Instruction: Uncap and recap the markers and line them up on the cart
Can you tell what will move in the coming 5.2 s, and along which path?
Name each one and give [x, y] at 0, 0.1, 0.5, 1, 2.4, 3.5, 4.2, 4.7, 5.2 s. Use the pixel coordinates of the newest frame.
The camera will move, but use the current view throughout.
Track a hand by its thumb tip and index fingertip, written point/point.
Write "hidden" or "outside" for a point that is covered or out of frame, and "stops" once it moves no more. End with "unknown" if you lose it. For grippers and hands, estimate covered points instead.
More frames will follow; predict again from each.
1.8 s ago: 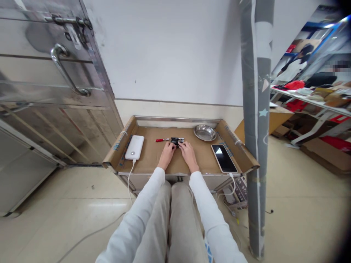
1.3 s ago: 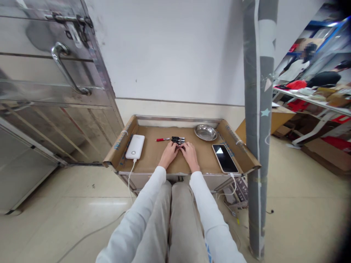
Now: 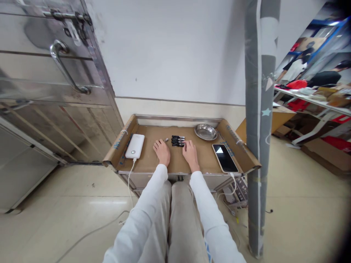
red-capped marker: [164, 140] [164, 140] [179, 145] [177, 144] [179, 147] stops
left hand: [164, 143]/[163, 142] [166, 141]/[165, 142] [180, 146]/[180, 142] [174, 142]/[172, 137] [175, 149]/[176, 149] [164, 145]/[163, 142] [164, 145]/[165, 143] [170, 149]/[172, 147] [175, 146]/[175, 146]

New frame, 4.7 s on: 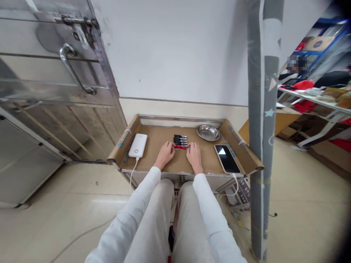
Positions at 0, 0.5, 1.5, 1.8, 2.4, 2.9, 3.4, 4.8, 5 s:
red-capped marker: [180, 147] [181, 147] [181, 145] [180, 145] [182, 145] [174, 141] [167, 140] [165, 138] [165, 138]
left hand: [172, 149]/[174, 147] [177, 146]/[177, 145] [179, 145]/[180, 145] [178, 146]/[179, 147] [181, 148]/[180, 148] [176, 142]/[175, 141] [167, 142]/[169, 141] [178, 147]/[179, 147] [178, 147]/[179, 147]
right hand: [190, 149]/[187, 147] [184, 150]/[183, 149] [185, 145]/[183, 144] [183, 146]/[180, 145] [189, 144]/[187, 143] [184, 148]/[180, 137] [185, 147]/[183, 145] stops

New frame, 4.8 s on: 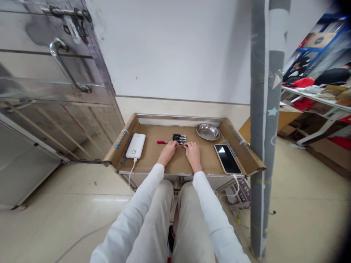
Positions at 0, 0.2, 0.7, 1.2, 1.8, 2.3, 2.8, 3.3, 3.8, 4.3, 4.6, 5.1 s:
black-capped marker: [180, 144] [180, 144] [181, 144] [181, 144] [166, 143] [164, 142] stops
left hand: [177, 147]/[179, 147] [178, 147]/[179, 147] [178, 146]/[182, 142] [179, 146]/[179, 144] [167, 145]/[166, 144] [166, 143]/[166, 142] [168, 142]/[170, 138] [178, 143]/[179, 143] [178, 144]/[179, 144] [179, 144]/[180, 145] [179, 143]/[182, 138] [179, 144]/[179, 143]
right hand: [185, 145]/[184, 146] [185, 145]/[183, 146] [184, 145]/[183, 145] [188, 145]/[187, 144] [187, 146]/[183, 138] [186, 145]/[183, 142] [185, 144]/[184, 143] [184, 144]/[184, 144] [186, 143]/[185, 144] [183, 144]/[182, 145] [187, 141]/[185, 141] [187, 143]/[184, 142]

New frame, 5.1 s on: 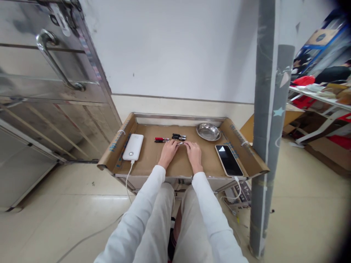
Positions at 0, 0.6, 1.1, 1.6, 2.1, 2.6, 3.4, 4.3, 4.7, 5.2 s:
black-capped marker: [179, 143] [164, 144] [161, 144] stops
black-capped marker: [179, 137] [179, 137] [179, 137] [179, 137] [179, 139] [181, 143] [166, 144] [160, 146] stops
left hand: [179, 146]/[179, 144] [166, 144]/[165, 143] [171, 145]/[172, 143] [176, 142]/[177, 142] [179, 143]/[180, 144] [182, 146]/[182, 143] [170, 145]/[169, 142] [177, 146]/[178, 144] stops
right hand: [187, 144]/[184, 142] [182, 145]/[178, 140] [184, 144]/[181, 141] [185, 144]/[184, 142] [184, 143]/[182, 142] [188, 143]/[186, 141] [180, 145]/[177, 137] [184, 142]/[181, 137] [186, 143]/[184, 143] [185, 142]/[181, 143]

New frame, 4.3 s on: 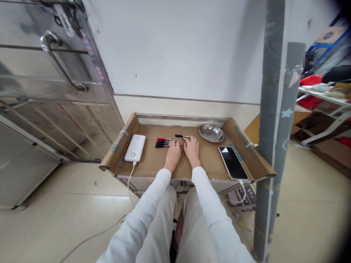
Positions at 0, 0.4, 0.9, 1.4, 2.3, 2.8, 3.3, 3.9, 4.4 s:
black-capped marker: [182, 137] [182, 137] [182, 137] [182, 137] [184, 147] [180, 146] [165, 149] stops
left hand: [180, 147]/[180, 145] [180, 144]/[181, 144] [180, 144]/[183, 145] [179, 145]/[184, 143] [181, 149]/[181, 148] [178, 147]/[181, 144] [166, 151]/[167, 146] [179, 150]/[181, 151] [179, 150]/[182, 151]
right hand: [186, 143]/[184, 138] [188, 144]/[187, 144] [187, 143]/[184, 144] [186, 144]/[182, 143] [191, 146]/[189, 143] [185, 150]/[181, 140] [186, 151]/[185, 145] stops

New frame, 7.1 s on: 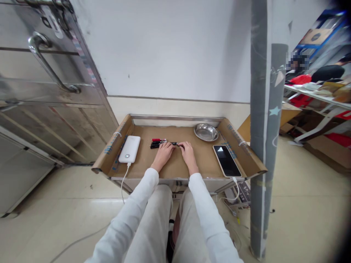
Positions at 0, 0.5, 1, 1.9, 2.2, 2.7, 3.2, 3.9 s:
black-capped marker: [157, 147] [157, 147] [157, 147] [168, 148] [172, 146] [175, 143] stops
left hand: [173, 149]/[175, 149] [171, 147]/[172, 146] [173, 148]/[176, 144] [170, 149]/[172, 148] [174, 147]/[173, 144] [175, 142]/[174, 137] [169, 144]/[170, 142] [171, 150]/[173, 148]

